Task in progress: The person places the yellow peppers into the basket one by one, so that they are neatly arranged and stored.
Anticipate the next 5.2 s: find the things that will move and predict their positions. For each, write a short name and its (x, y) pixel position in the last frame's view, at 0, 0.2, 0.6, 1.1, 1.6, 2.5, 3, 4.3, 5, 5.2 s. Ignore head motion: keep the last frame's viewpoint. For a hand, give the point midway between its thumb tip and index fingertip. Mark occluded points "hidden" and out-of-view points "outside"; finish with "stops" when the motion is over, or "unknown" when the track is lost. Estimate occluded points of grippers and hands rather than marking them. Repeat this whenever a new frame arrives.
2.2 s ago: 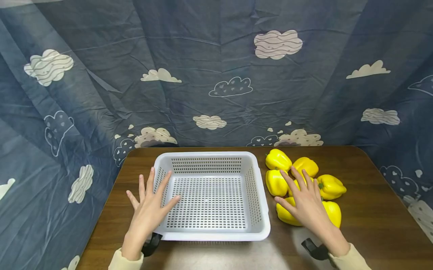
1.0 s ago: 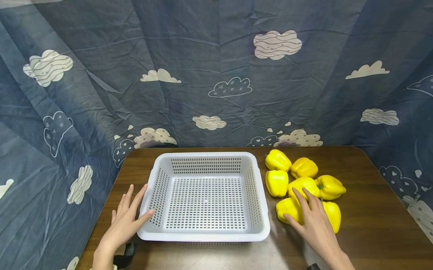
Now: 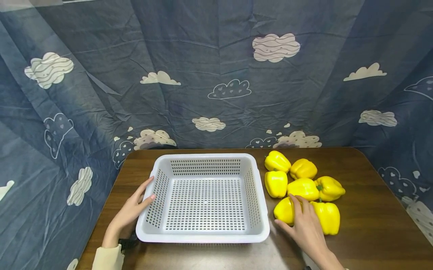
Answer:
yellow bell pepper: (286, 211) (285, 211) (284, 210) (284, 207) (285, 196) (263, 180) (246, 177) (194, 173) (181, 177) (180, 178)
right hand: (288, 207) (290, 207) (289, 209) (289, 205) (290, 196) (268, 179) (252, 176) (201, 171) (188, 176) (186, 176)

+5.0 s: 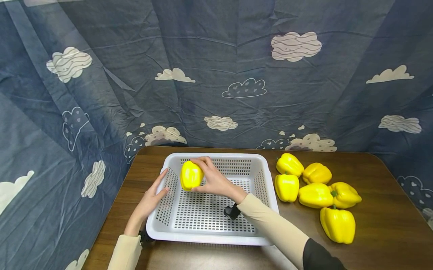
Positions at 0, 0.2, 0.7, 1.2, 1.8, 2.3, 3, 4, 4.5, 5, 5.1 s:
yellow bell pepper: (191, 175) (190, 176) (188, 178) (185, 182) stops
right hand: (198, 174) (196, 174) (194, 176) (192, 179) (193, 179) (199, 171) (216, 162) (248, 158) (263, 162) (276, 170) (279, 172)

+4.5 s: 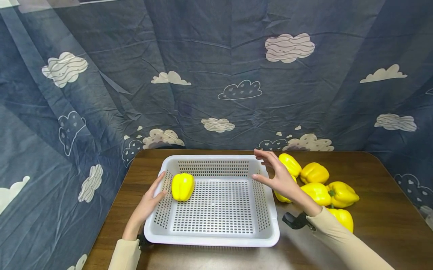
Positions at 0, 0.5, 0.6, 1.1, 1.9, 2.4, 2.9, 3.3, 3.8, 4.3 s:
right hand: (260, 163) (273, 170) (276, 172) (286, 180) (291, 184) (287, 185) (286, 186) (285, 187) (285, 185) (290, 179)

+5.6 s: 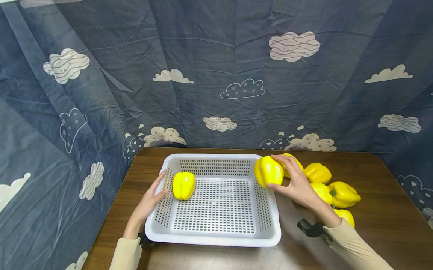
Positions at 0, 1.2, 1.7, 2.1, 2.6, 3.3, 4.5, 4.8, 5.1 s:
yellow bell pepper: (269, 172) (243, 169) (231, 168) (219, 172) (211, 175) (204, 179) (203, 184) stops
right hand: (275, 170) (249, 167) (237, 166) (224, 170) (215, 172) (209, 177) (208, 181) (209, 179) (211, 174)

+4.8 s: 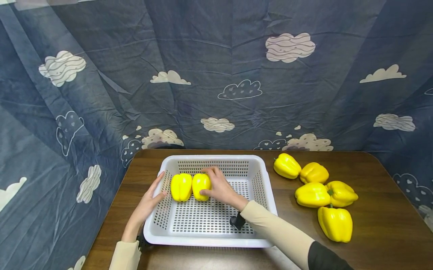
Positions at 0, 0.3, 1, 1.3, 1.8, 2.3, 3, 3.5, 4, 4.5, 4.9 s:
right hand: (207, 180) (209, 175) (218, 168) (227, 166) (247, 166) (268, 163) (288, 161) (290, 165) (285, 168) (291, 164) (291, 164)

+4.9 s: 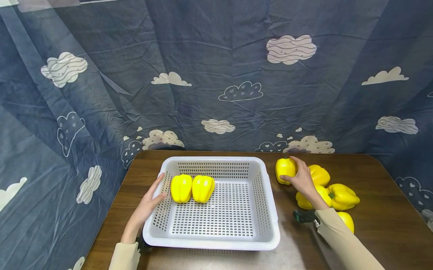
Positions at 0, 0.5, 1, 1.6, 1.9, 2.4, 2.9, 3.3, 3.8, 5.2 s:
yellow bell pepper: (286, 171) (281, 174) (281, 174) (282, 171) (284, 168) (280, 167) (264, 169) (250, 170) (236, 171) (223, 184)
right hand: (291, 166) (288, 171) (286, 172) (289, 169) (290, 166) (286, 164) (269, 166) (255, 168) (240, 170) (227, 181)

